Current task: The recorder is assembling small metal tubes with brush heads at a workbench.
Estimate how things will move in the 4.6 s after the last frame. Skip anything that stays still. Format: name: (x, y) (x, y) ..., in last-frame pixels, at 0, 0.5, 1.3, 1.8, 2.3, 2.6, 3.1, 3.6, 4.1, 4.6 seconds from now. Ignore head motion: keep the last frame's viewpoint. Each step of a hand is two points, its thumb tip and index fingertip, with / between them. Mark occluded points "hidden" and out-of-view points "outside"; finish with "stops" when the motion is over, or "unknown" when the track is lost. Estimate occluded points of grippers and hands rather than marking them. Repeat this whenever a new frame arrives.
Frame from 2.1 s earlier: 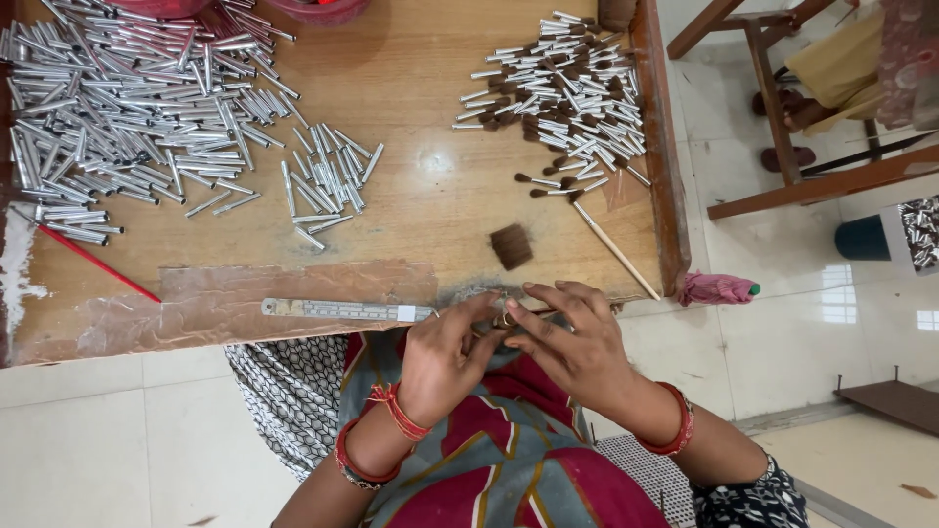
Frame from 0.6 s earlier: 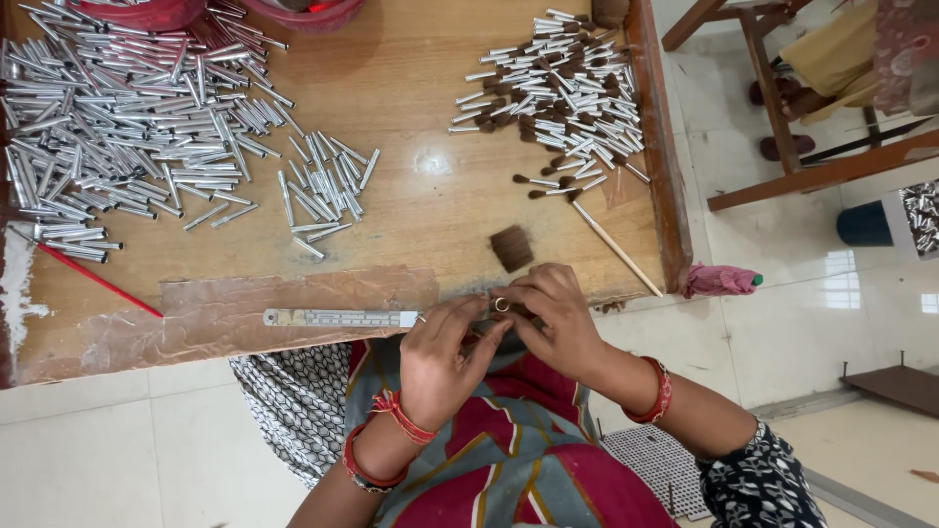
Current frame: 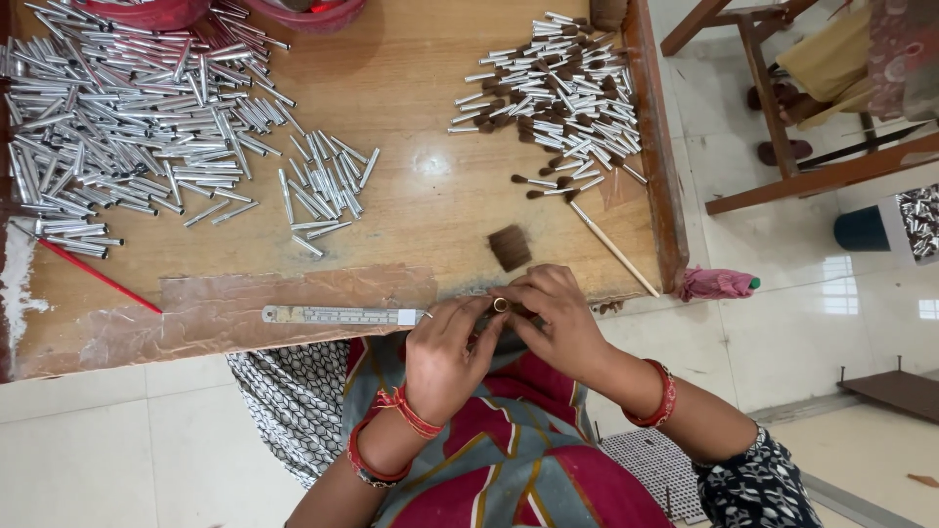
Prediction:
silver metal tube: (307, 245) (307, 245) (307, 245) (307, 245) (307, 245) (307, 245) (302, 259) (494, 358) (504, 364) (494, 350)
left hand: (497, 318)/(488, 299) (492, 312)/(487, 296) (493, 344)/(512, 343) (486, 350)/(490, 351) (498, 364)/(497, 366) (491, 367)/(499, 371) (286, 266)/(284, 261) (476, 348)/(474, 339) (484, 352)/(485, 345) (475, 343)/(471, 337)
right hand: (511, 316)/(496, 287) (504, 313)/(494, 287) (526, 342)/(519, 333) (542, 339)/(532, 330) (514, 377)/(500, 349) (517, 373)/(504, 358) (523, 361)/(508, 350) (519, 366)/(514, 354) (515, 367)/(514, 352) (514, 360)/(503, 340)

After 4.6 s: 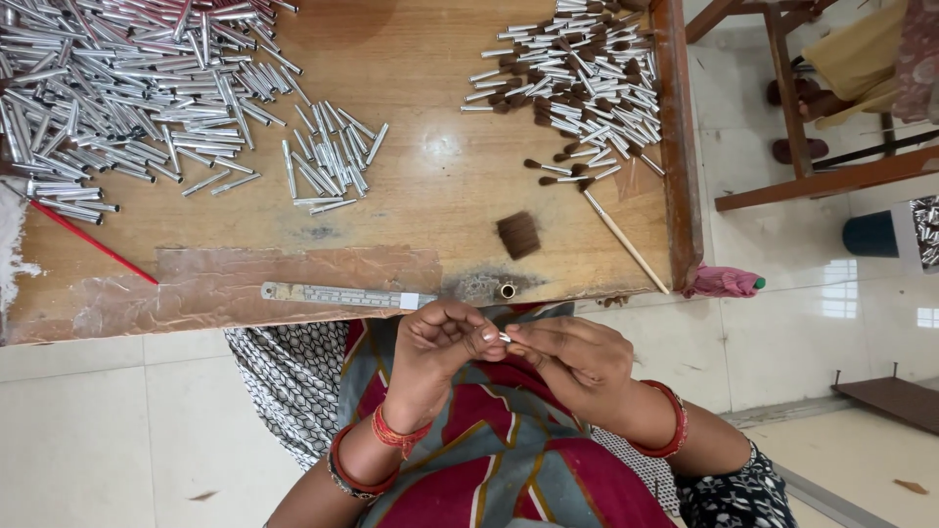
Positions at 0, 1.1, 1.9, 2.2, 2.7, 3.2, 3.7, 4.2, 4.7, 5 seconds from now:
thin wooden-handled tool: (625, 241) (625, 241) (625, 241) (625, 241) (617, 227) (549, 324) (552, 309) (613, 233) stops
silver metal tube: (502, 337) (504, 342) (509, 335) (500, 334) (461, 297) (474, 296) (470, 290) (499, 308) (503, 314) (504, 314)
left hand: (485, 331)/(481, 324) (494, 343)/(489, 328) (488, 342)/(485, 329) (498, 344)/(494, 331) (458, 304)/(455, 293) (470, 304)/(467, 293) (475, 306)/(465, 293) (500, 324)/(496, 305) (508, 328)/(501, 314) (508, 330)/(502, 316)
right hand: (525, 350)/(516, 330) (525, 363)/(519, 331) (513, 373)/(522, 325) (514, 350)/(519, 327) (614, 237)/(615, 210) (544, 329)/(534, 315) (553, 321)/(539, 303) (522, 309)/(525, 289) (514, 312)/(519, 306) (516, 313)/(521, 309)

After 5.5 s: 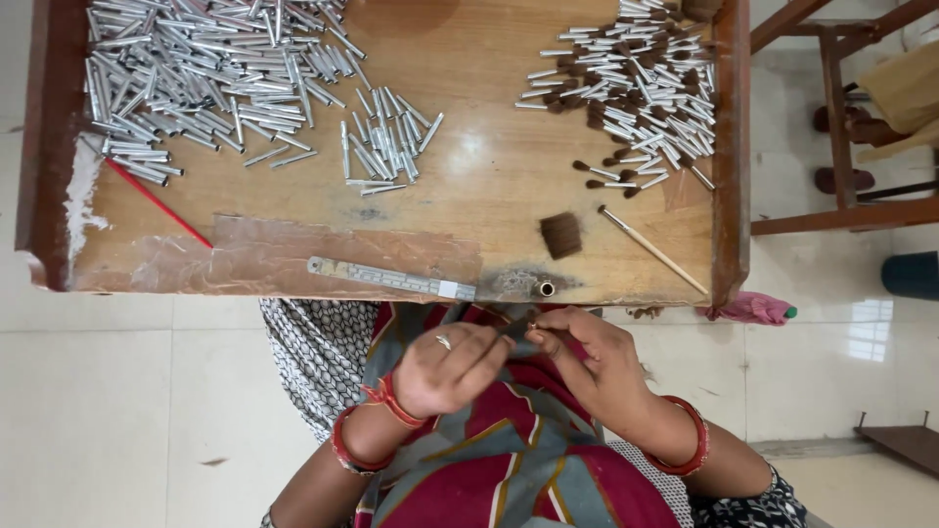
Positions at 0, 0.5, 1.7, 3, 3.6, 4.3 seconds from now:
silver metal tube: (533, 329) (489, 316) hidden hidden hidden hidden
flat bundle of brown bristles: (560, 235) (560, 235) (560, 235) (577, 248) (582, 230) (582, 230)
small tuft of brown bristles: hidden hidden hidden hidden (566, 296) (559, 332)
left hand: (502, 355)/(506, 343) (431, 322)/(432, 292) (552, 224)/(553, 203) (567, 263)/(576, 235) (535, 262)/(529, 241) (544, 335)/(550, 328)
right hand: (540, 338)/(536, 328) (502, 332)/(489, 314) (651, 224)/(637, 203) (584, 298)/(580, 285) (587, 313)/(575, 290) (570, 341)/(569, 331)

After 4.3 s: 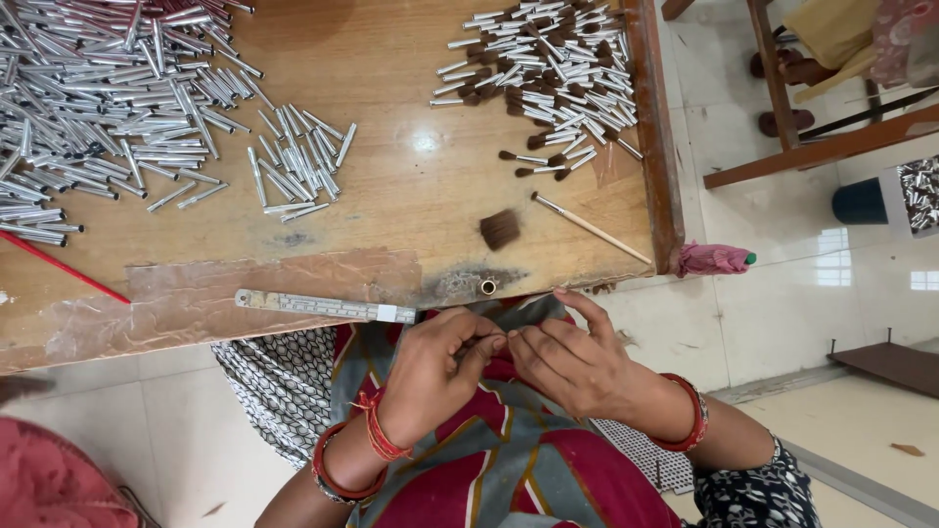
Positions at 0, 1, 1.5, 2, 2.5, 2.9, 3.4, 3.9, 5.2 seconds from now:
small brass cup mold: (489, 286) (495, 296) (500, 299) (498, 310) (505, 294) (499, 293) stops
small tuft of brown bristles: (506, 337) (513, 299) (503, 294) (497, 308) (505, 293) (499, 293) stops
left hand: (492, 344)/(497, 336) (487, 307)/(485, 286) (489, 312)/(497, 291) (488, 322)/(469, 267) (460, 318)/(433, 265) (442, 322)/(427, 293) (469, 322)/(461, 302) (503, 318)/(483, 288) (487, 306)/(482, 287)
right hand: (520, 344)/(515, 335) (527, 300)/(520, 292) (514, 308)/(509, 287) (507, 332)/(501, 294) (504, 305)/(502, 281) (501, 306)/(495, 281) (503, 307)/(496, 280) (512, 309)/(495, 277) (502, 288)/(497, 277)

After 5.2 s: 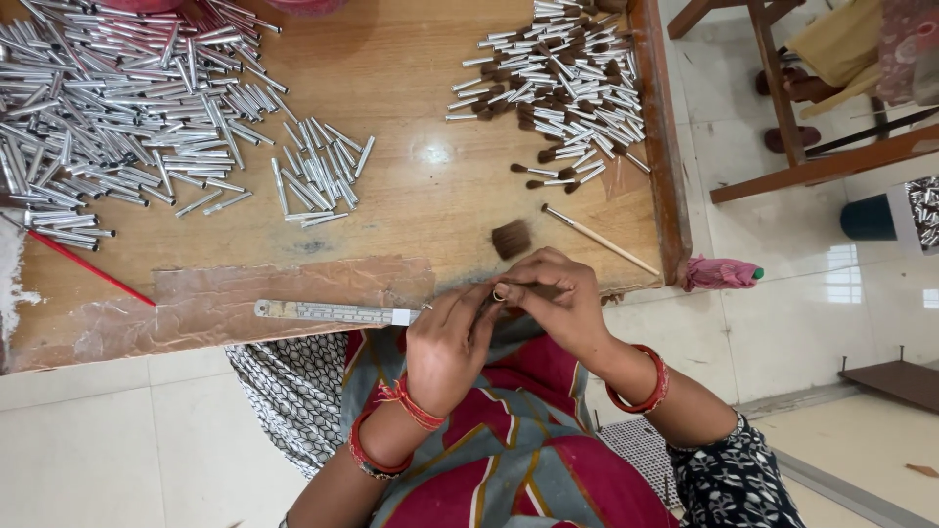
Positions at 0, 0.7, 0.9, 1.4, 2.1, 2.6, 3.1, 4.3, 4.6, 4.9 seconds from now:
silver metal tube: hidden hidden hidden hidden hidden hidden (390, 294) (502, 355) (493, 342) (495, 349)
small tuft of brown bristles: (500, 290) (511, 340) (513, 340) (505, 351) hidden hidden hidden (504, 350) stops
left hand: (491, 308)/(487, 289) (500, 345)/(511, 345) (500, 348)/(506, 351) (501, 356)/(500, 360) (385, 288)/(383, 282) (330, 258)/(314, 251) (375, 306)/(380, 281) (484, 342)/(483, 337) (476, 339)/(470, 328) (477, 344)/(472, 336)
right hand: (506, 292)/(501, 280) (525, 343)/(518, 335) (533, 340)/(526, 332) (518, 368)/(510, 338) (535, 347)/(522, 335) (531, 346)/(518, 334) (536, 341)/(520, 333) (514, 361)/(511, 344) (515, 354)/(504, 331) (510, 365)/(499, 337)

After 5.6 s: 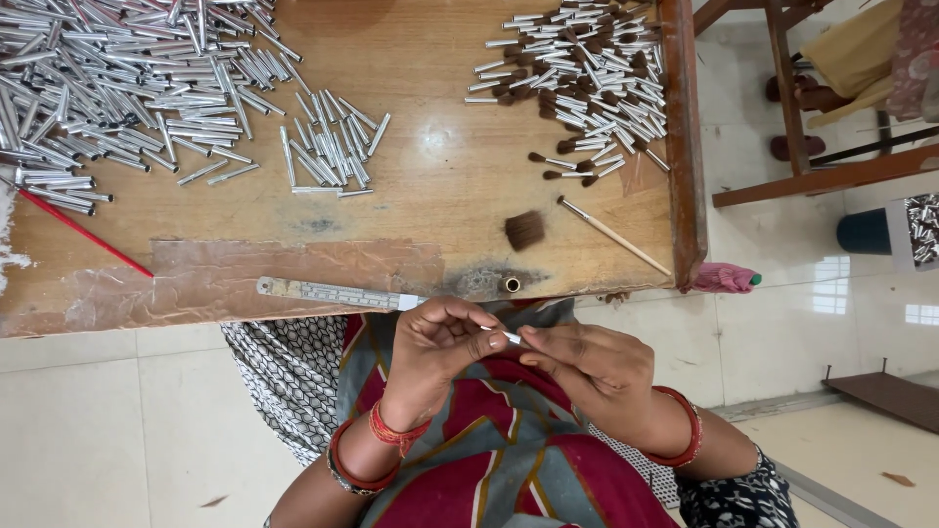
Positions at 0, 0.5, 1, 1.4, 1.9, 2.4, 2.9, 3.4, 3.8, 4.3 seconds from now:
thin wooden-handled tool: (615, 238) (615, 238) (615, 238) (615, 238) (563, 323) (542, 326) (610, 243) (629, 239) stops
silver metal tube: (503, 334) (510, 340) (511, 335) (508, 329) (464, 295) (480, 302) (486, 289) (510, 317) stops
left hand: (495, 338)/(487, 325) (494, 340)/(489, 328) (489, 338)/(484, 326) (504, 337)/(502, 319) (464, 297)/(464, 289) (482, 312)/(473, 300) (485, 310)/(483, 290) (511, 332)/(508, 321) stops
right hand: (534, 361)/(529, 327) (528, 359)/(536, 326) (523, 374)/(539, 320) (526, 338)/(533, 315) (564, 320)/(552, 301) (551, 331)/(529, 314) (611, 243)/(608, 232) (521, 322)/(524, 312) (527, 317)/(530, 311) (523, 319)/(522, 313)

